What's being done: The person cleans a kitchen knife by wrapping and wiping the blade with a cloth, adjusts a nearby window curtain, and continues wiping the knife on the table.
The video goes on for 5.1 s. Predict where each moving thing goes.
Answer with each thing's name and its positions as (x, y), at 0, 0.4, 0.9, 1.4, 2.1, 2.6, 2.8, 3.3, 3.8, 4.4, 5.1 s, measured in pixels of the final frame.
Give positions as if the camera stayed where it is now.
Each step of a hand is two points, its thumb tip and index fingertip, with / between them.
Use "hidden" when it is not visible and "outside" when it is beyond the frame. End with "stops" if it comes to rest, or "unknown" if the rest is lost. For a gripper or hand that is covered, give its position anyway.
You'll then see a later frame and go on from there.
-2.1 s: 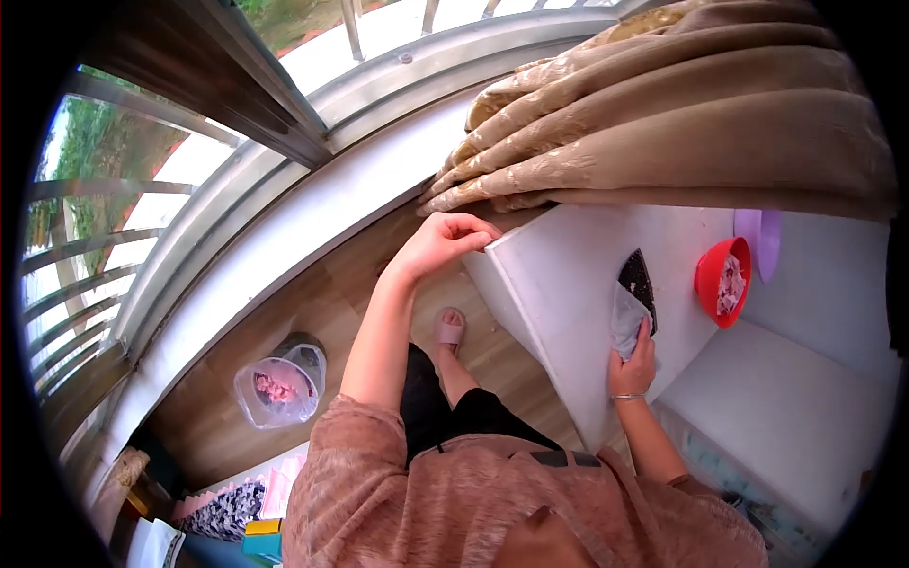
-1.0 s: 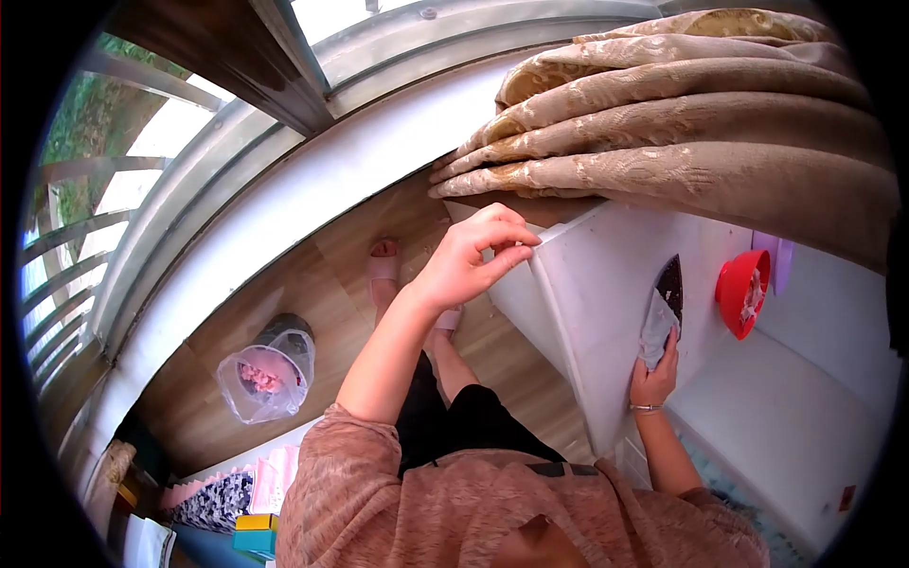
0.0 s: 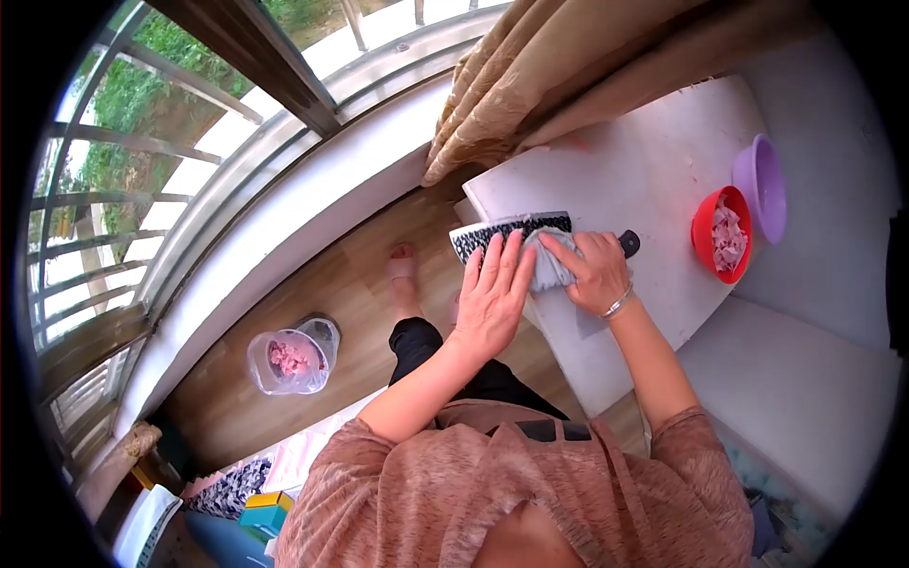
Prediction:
black-handled kitchen knife: (537, 229) (518, 207) (534, 211) (564, 239) (529, 210) (526, 200) (522, 206) (548, 207) (606, 213) (634, 233) (661, 272)
gray cloth: (548, 263) (529, 235) (500, 240) (522, 263) (512, 231) (504, 215) (503, 222) (525, 218) (583, 212) (610, 221) (613, 248)
tan curtain: (582, 71) (582, 71) (582, 71) (582, 71) (582, 71) (582, 71) (582, 71) (582, 71) (582, 71) (582, 71) (586, 5)
left hand: (514, 287)/(530, 247) (503, 258)/(513, 219) (494, 280)/(481, 253) (456, 254)/(454, 238) (470, 235)/(473, 199) (463, 219)/(464, 186) (464, 227)/(464, 194) (487, 212)/(496, 179) (559, 201)/(574, 173) (588, 205)/(612, 183) (587, 133)/(592, 126)
right hand: (573, 270)/(545, 237) (554, 243)/(526, 210) (552, 269)/(540, 211) (596, 275)/(575, 241) (561, 228)/(534, 201) (554, 218)/(528, 188) (549, 230)/(525, 195) (562, 240)/(551, 198) (607, 249)/(609, 205) (613, 267)/(631, 226) (631, 301)/(658, 267)

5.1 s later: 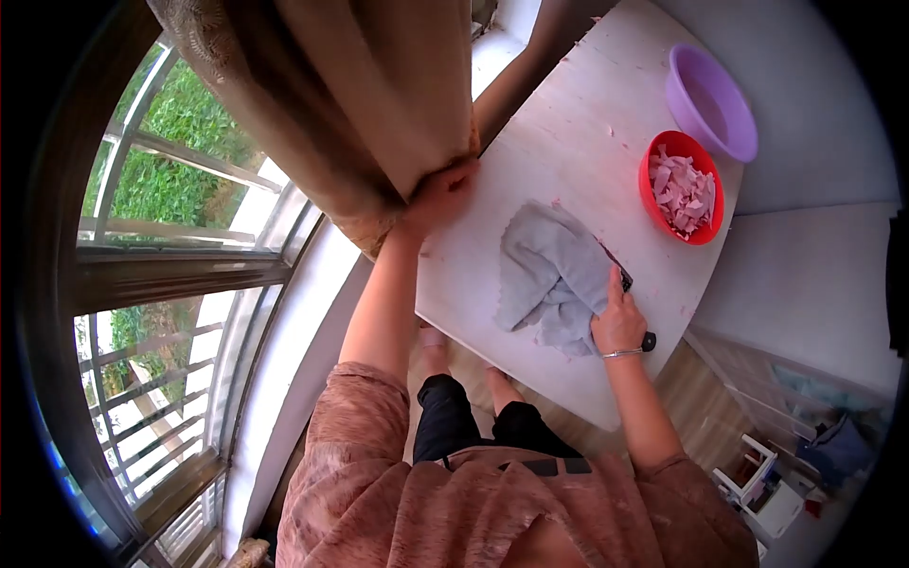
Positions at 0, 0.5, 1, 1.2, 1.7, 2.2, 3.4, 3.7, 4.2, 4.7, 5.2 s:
black-handled kitchen knife: (616, 274) (620, 272) (602, 294) (593, 306) (559, 346) (559, 346) (484, 329) (496, 299) (575, 335) (618, 357) (621, 354)
gray cloth: (554, 274) (554, 271) (500, 320) (500, 320) (500, 320) (500, 320) (440, 328) (448, 302) (516, 317) (569, 334) (567, 337)
tan curtain: (348, 99) (344, 76) outside (293, 28) (168, 265) (192, 202) (215, 194) (220, 163) (319, 130) (357, 114) (335, 133)
left hand: (469, 182)/(475, 168) (421, 223)/(419, 219) (370, 204)/(364, 177) (335, 258)/(300, 205) (265, 420)/(226, 390) (228, 320)/(205, 331) (278, 342)/(298, 383) (250, 307)/(279, 280) (438, 209)/(441, 183) (437, 227)/(438, 221) (434, 281)/(437, 259)
right hand: (602, 312)/(616, 266) (594, 314)/(615, 270) (432, 131)/(444, 60) (347, 198)/(313, 162) (228, 396)/(209, 362) (249, 315)/(256, 283) (516, 361)/(482, 337) (522, 319)/(484, 299) (568, 368)/(566, 334) (593, 390)/(604, 358) (595, 390)/(602, 356)

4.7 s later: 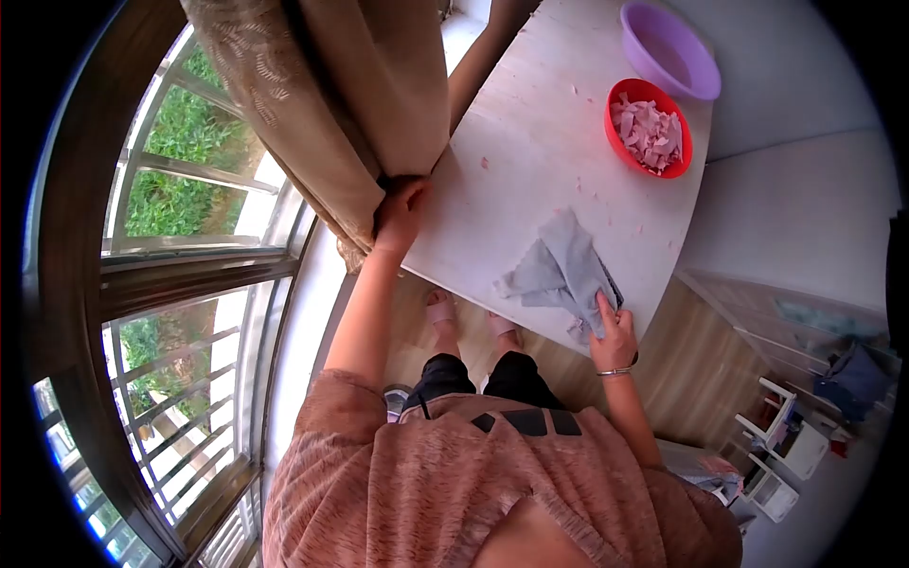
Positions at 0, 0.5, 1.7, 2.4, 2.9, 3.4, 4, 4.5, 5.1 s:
black-handled kitchen knife: (611, 288) (611, 283) (600, 304) (621, 308) (649, 307) (658, 323) (658, 332) (690, 264) (684, 228)
gray cloth: (561, 273) (562, 275) (589, 326) (624, 334) (668, 334) (680, 362) (682, 370) (726, 288) (734, 251)
tan curtain: (341, 106) (392, 175) stops
left hand: (426, 194)/(427, 189) (431, 244)/(431, 223) (547, 316)/(555, 284) (573, 326)/(574, 295) (598, 333)/(591, 310) (622, 354)/(612, 331) (623, 361)/(614, 338) (661, 296)/(652, 275) (659, 266)/(649, 245)
right hand: (596, 328)/(600, 294) (597, 328)/(597, 292) (607, 325)/(602, 288) (624, 329)/(617, 295) (646, 306)/(630, 284) (666, 307)/(647, 301) (666, 324)/(650, 314) (694, 264)/(676, 247) (685, 232)/(667, 216)

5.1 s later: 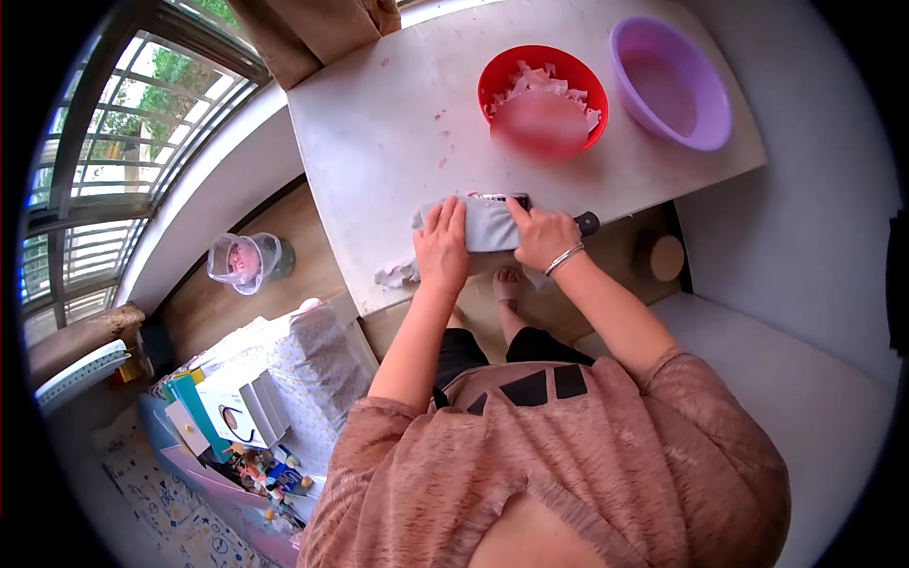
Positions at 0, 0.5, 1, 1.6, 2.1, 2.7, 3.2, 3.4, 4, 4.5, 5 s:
black-handled kitchen knife: (506, 216) (506, 239) (471, 262) (464, 221) (456, 207) (439, 169) (522, 139) stops
gray cloth: (483, 227) (491, 255) (496, 265) (478, 229) (480, 240) (468, 214) (448, 226) stops
red bowl of pink scraps: (543, 104) (543, 104) (543, 104) (543, 104) (543, 104) (543, 104) (542, 102) (539, 99) (354, 115) (339, 132) (339, 132)
purple plastic basin: (670, 84) (670, 84) (670, 84) (670, 84) (670, 84) (670, 84) (670, 84) (670, 84) (670, 84) (670, 84) (699, 95)
left hand: (456, 238)/(459, 208) (460, 256)/(465, 229) (453, 275)/(452, 245) (438, 238)/(439, 210) (435, 233)/(438, 205) (416, 210)/(421, 176) (477, 161)/(458, 131) (502, 130)/(496, 125) (325, 166)/(338, 164) (359, 199)/(368, 205) (423, 227)/(430, 186)
right hand: (527, 241)/(513, 206) (535, 259)/(517, 225) (528, 284)/(507, 243) (515, 243)/(492, 201) (509, 247)/(490, 203) (488, 218)/(474, 172) (574, 146)/(572, 152) (573, 134)/(571, 140) (393, 124)/(393, 127) (625, 104)/(606, 114) (693, 138)/(693, 146)

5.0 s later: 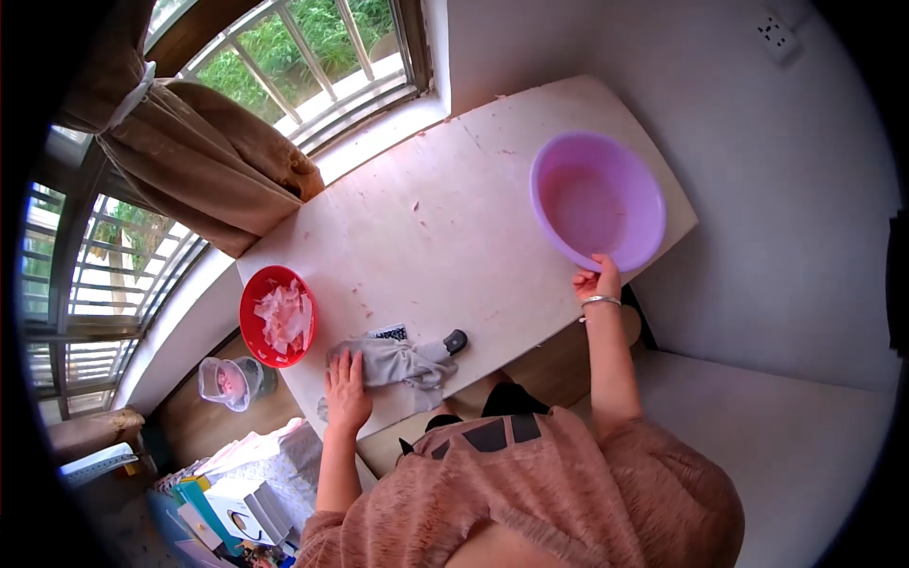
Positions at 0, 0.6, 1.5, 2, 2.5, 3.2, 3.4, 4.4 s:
black-handled kitchen knife: (399, 341) (399, 341) (401, 327) (435, 225) (420, 193) (458, 221) (443, 187) (461, 196)
gray cloth: (395, 364) (395, 364) (435, 318) (448, 253) (429, 233) (467, 271) (448, 226) (468, 248)
purple plastic basin: (598, 202) (651, 191) stops
left hand: (358, 390)/(357, 356) (358, 390)/(353, 354) (391, 347)/(387, 319) (412, 257)/(408, 233) (393, 232)/(390, 206) (431, 253)/(429, 229) (413, 217)/(413, 194) (432, 232)/(432, 210)
right hand: (594, 253)/(596, 260) (653, 236)/(643, 236) (453, 328)/(427, 308) (472, 243)/(451, 219) (453, 215)/(432, 194) (493, 250)/(470, 221) (476, 212)/(455, 186) (496, 228)/(474, 201)

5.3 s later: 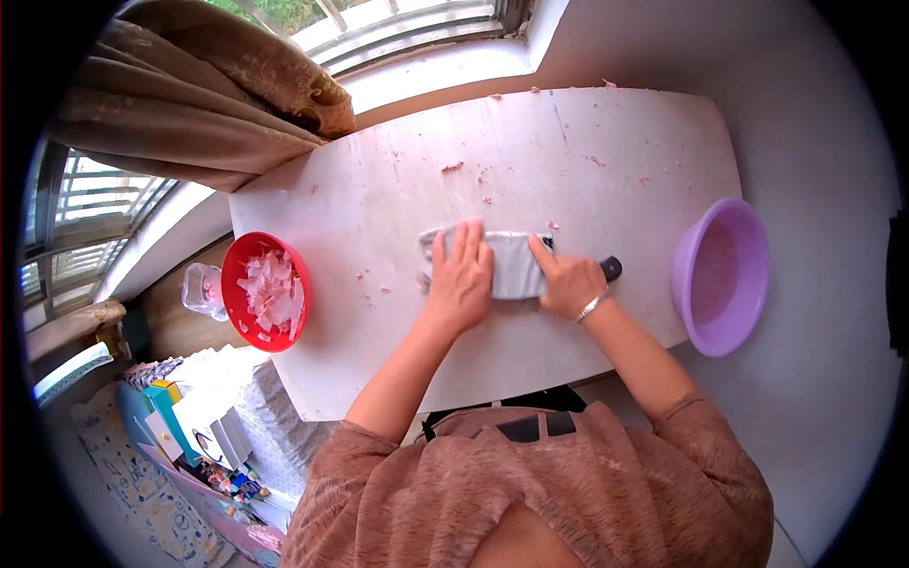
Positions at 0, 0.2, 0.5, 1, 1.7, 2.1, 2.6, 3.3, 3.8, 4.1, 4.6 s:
black-handled kitchen knife: (528, 260) (540, 263) (539, 259) (516, 256) (430, 181) (435, 197) (425, 178) (418, 175) (415, 156) stops
gray cloth: (510, 266) (522, 266) (522, 263) (501, 261) (414, 193) (420, 206) (409, 186) (401, 179) (397, 161) stops
left hand: (477, 270)/(480, 241) (496, 276)/(507, 220) (494, 271)/(503, 221) (473, 269)/(478, 228) (384, 193)/(389, 170) (390, 204)/(398, 184) (381, 177)/(393, 158) (378, 162)/(390, 152) (374, 148)/(384, 136) stops
right hand: (553, 285)/(534, 237) (560, 290)/(548, 240) (560, 287)/(549, 237) (542, 277)/(525, 233) (455, 199)/(439, 162) (460, 214)/(446, 176) (447, 197)/(445, 163) (435, 195)/(442, 169) (435, 177)/(438, 144) (428, 172)/(435, 138) (432, 179)/(441, 146)

